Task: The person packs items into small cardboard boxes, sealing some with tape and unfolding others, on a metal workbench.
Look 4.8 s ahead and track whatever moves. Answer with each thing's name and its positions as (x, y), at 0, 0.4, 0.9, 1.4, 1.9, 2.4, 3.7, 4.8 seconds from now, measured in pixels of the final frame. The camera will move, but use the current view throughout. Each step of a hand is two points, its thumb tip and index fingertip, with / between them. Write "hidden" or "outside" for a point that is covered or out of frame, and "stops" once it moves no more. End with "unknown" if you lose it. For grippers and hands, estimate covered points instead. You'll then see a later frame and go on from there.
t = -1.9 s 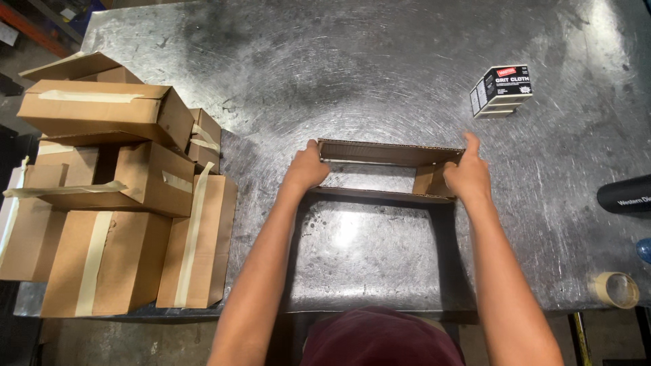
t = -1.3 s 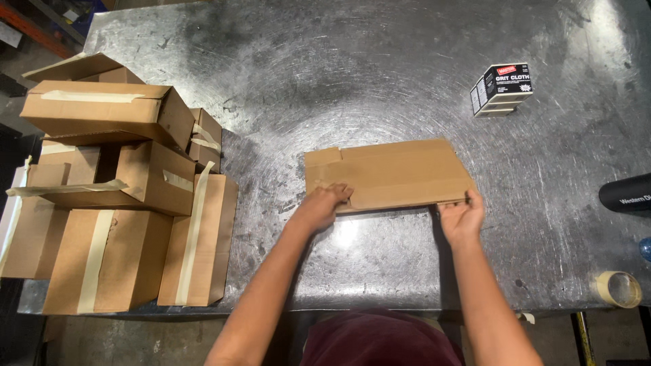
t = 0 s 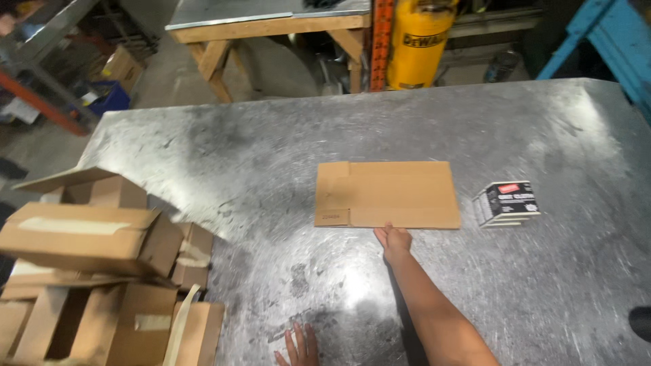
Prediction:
small cardboard box: (97, 325) (97, 325) (97, 325) (97, 325) (89, 300) (110, 283) (361, 355) (364, 334)
short masking tape strip: (17, 357) (17, 357) (17, 357) (17, 357) (19, 353) (65, 347) outside outside
left hand: (326, 347)/(306, 322) (314, 338)/(308, 323) (339, 353)/(305, 318) (166, 353)/(139, 338) outside outside outside/(342, 312) (328, 360)/(336, 305)
right hand: (388, 220)/(388, 224) (390, 218)/(388, 225) (361, 245)/(360, 253) (184, 311)/(197, 300) outside/(90, 328) (122, 346)/(121, 342) outside (366, 345)/(349, 330)

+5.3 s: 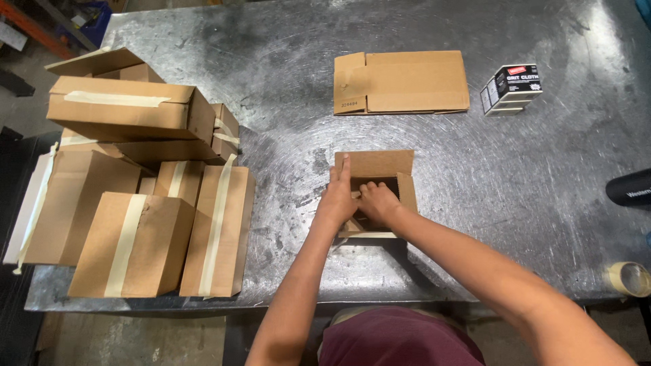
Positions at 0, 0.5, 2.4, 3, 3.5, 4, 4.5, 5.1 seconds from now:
small cardboard box: (374, 195) (380, 199) (385, 190) (406, 187) (398, 192) (398, 201) stops
blue jar with white lid: hidden (429, 156) (543, 115) stops
short masking tape strip: (368, 235) (384, 235) hidden hidden (400, 228) (404, 232) (410, 228) (415, 226)
left hand: (354, 202)/(348, 157) (348, 204)/(351, 158) (364, 203)/(356, 160) (374, 191)/(373, 148) (361, 194)/(363, 153) (364, 196)/(361, 168) (376, 231)/(379, 219) (371, 228)/(381, 215)
right hand: (372, 211)/(366, 201) (437, 174)/(444, 130) (517, 132)/(553, 121) (450, 149)/(453, 144) (449, 178)/(448, 179) (483, 207)/(477, 214) (357, 236)/(373, 241) (364, 236)/(369, 243)

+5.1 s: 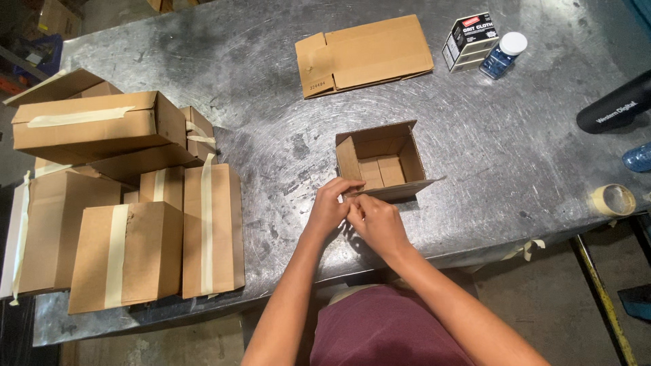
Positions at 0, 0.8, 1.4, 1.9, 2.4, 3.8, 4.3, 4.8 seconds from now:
small cardboard box: (381, 165) (374, 156) (377, 155) (385, 157) (389, 156) (369, 183) (377, 173) (383, 172)
short masking tape strip: (397, 186) (386, 189) (545, 213) (583, 313) (526, 253) stops
left hand: (358, 199)/(365, 184) (357, 188)/(361, 175) (361, 186)/(366, 176) (365, 190)/(371, 178) (364, 189)/(372, 174) (323, 153)/(317, 150) (321, 147)/(324, 153) (341, 181)/(335, 177)
right hand: (351, 206)/(358, 213) (395, 221)/(396, 223) (590, 249)/(588, 254) (628, 302)/(641, 308) (547, 244)/(556, 245) (401, 229)/(403, 187) (416, 180)/(411, 187) (427, 163)/(422, 162)

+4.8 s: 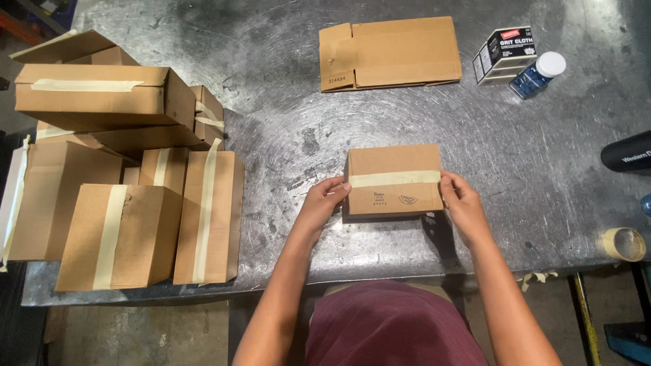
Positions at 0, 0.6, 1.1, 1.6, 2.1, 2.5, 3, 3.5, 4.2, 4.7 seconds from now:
small cardboard box: (395, 181) (380, 185) (383, 187) (387, 186) (386, 178) (376, 179) (394, 179) (402, 181) (389, 186) (390, 191)
long masking tape strip: (395, 178) (379, 179) (382, 181) (396, 180) (393, 175) (379, 172) (391, 175) (441, 166) (397, 159) (384, 164)
left hand: (349, 185)/(343, 178) (334, 196)/(337, 192) (334, 200)/(335, 192) (393, 210)/(378, 158) (389, 205)/(376, 155) (376, 211)/(364, 155) (395, 214)/(383, 156) (403, 211)/(390, 156) (379, 194)/(367, 164) (382, 196)/(362, 160)
right hand: (442, 179)/(437, 176) (435, 180)/(431, 176) (444, 178)/(426, 181) (426, 187)/(419, 183) (414, 203)/(413, 189) (414, 198)/(418, 175) (434, 187)/(427, 187) (494, 159)/(485, 162) (451, 126)/(445, 135) (436, 128)/(430, 135)

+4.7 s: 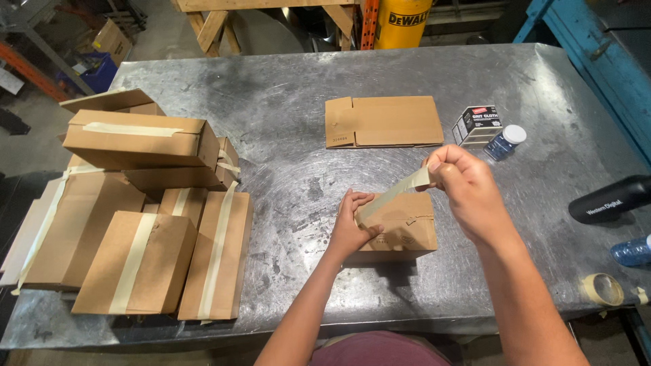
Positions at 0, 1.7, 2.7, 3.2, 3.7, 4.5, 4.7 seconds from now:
small cardboard box: (392, 227) (357, 203) (369, 209) (382, 216) stops
long masking tape strip: (393, 193) (589, 199) outside (584, 350) (562, 340) (540, 336) (538, 336)
left hand: (385, 231)/(367, 200) (385, 225)/(382, 200) (396, 225)/(389, 204) (401, 228)/(395, 208) (397, 229)/(388, 205) (396, 222)/(391, 203) (396, 221)/(390, 202)
right hand: (432, 166)/(428, 171) outside outside (577, 355)/(583, 328) (569, 328)/(566, 330) (537, 329)/(540, 345) (531, 337)/(542, 353)

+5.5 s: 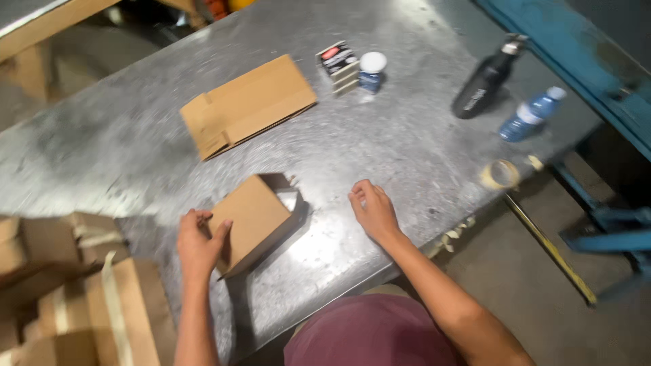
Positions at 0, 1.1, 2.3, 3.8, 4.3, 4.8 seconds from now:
small cardboard box: (252, 223) (244, 209) (249, 208) (244, 214) (262, 224) (270, 227)
left hand: (232, 223)/(213, 217) (223, 236)/(210, 209) (209, 220)/(186, 211) (209, 227)/(190, 232) (235, 244)/(216, 247) (245, 244)/(223, 251)
right hand: (354, 197)/(357, 194) (277, 227)/(290, 206) (287, 222)/(285, 195) (290, 162)/(265, 183) (280, 193)/(288, 176) (294, 202)/(302, 189)

